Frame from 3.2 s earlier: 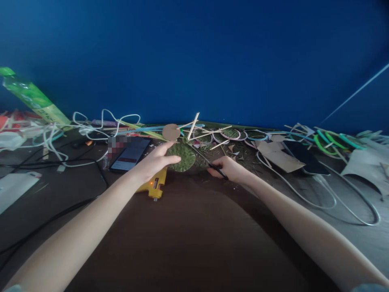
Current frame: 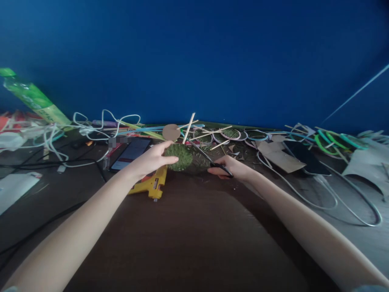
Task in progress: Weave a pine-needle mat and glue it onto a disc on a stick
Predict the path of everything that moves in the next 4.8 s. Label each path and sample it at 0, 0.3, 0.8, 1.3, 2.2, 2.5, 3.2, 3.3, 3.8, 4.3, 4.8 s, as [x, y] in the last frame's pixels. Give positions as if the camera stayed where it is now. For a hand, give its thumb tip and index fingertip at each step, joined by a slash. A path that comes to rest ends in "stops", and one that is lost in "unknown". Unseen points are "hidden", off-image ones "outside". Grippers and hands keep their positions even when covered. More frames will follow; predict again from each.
right hand: [207, 173]/[223, 177] [207, 173]/[222, 176] [207, 168]/[219, 173] [209, 165]/[218, 169] [206, 170]/[221, 174] [204, 172]/[221, 174] [206, 171]/[220, 175] [205, 172]/[220, 176] [207, 171]/[220, 175] [209, 170]/[219, 175] [211, 169]/[218, 174]

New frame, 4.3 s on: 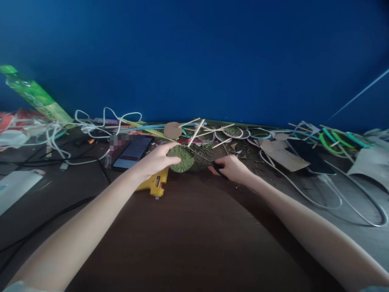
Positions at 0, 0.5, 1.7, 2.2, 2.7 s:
black-handled scissors: [210, 161] [209, 160] [212, 157] [222, 151] [211, 159]
right hand: [211, 168]/[220, 174] [213, 167]/[220, 172] [211, 164]/[221, 170] [214, 156]/[226, 163] [205, 168]/[220, 171]

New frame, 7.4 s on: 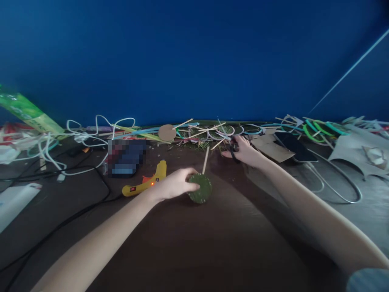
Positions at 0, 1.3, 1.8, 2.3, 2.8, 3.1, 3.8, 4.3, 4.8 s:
left hand: [202, 186]/[202, 179] [183, 155]/[182, 154] [182, 151]/[179, 151] [177, 148]/[175, 149] [178, 145]/[175, 146] [183, 151]/[178, 151] [184, 150]/[179, 151] [184, 146]/[181, 148] [190, 155]/[192, 155]
right hand: [221, 154]/[229, 144] [223, 150]/[226, 143] [222, 150]/[226, 144] [222, 150]/[226, 144] [222, 150]/[226, 144] [222, 150]/[225, 144] [221, 151]/[225, 144] [222, 151]/[225, 144] [222, 153]/[226, 153]

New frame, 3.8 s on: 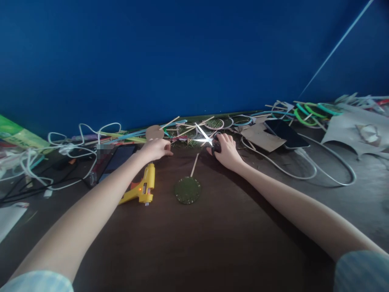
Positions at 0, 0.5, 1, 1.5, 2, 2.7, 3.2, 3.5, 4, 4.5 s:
green pine-needle disc on a stick: [187, 191] [187, 191] [187, 191] [191, 192] [183, 203] [187, 179] stops
black-handled scissors: [210, 141] [209, 141] [210, 147] [213, 148] [214, 163] [201, 163] stops
long yellow-green strip: [129, 139] [129, 139] [129, 139] [129, 139] [129, 139] [129, 139] [129, 139] [129, 139] [127, 138] [139, 126]
left hand: [171, 151]/[167, 153] [170, 147]/[168, 149] [175, 156]/[178, 156] [196, 205]/[195, 185] [181, 216]/[191, 191] [195, 189]/[175, 156] unknown
right hand: [209, 148]/[212, 141] [209, 148]/[213, 140] [209, 150]/[214, 149] [211, 150]/[217, 149] [222, 162]/[226, 160] [186, 145]/[185, 149] [152, 143]/[152, 145] [151, 141]/[143, 140] [149, 137]/[145, 139] [179, 105]/[175, 105]

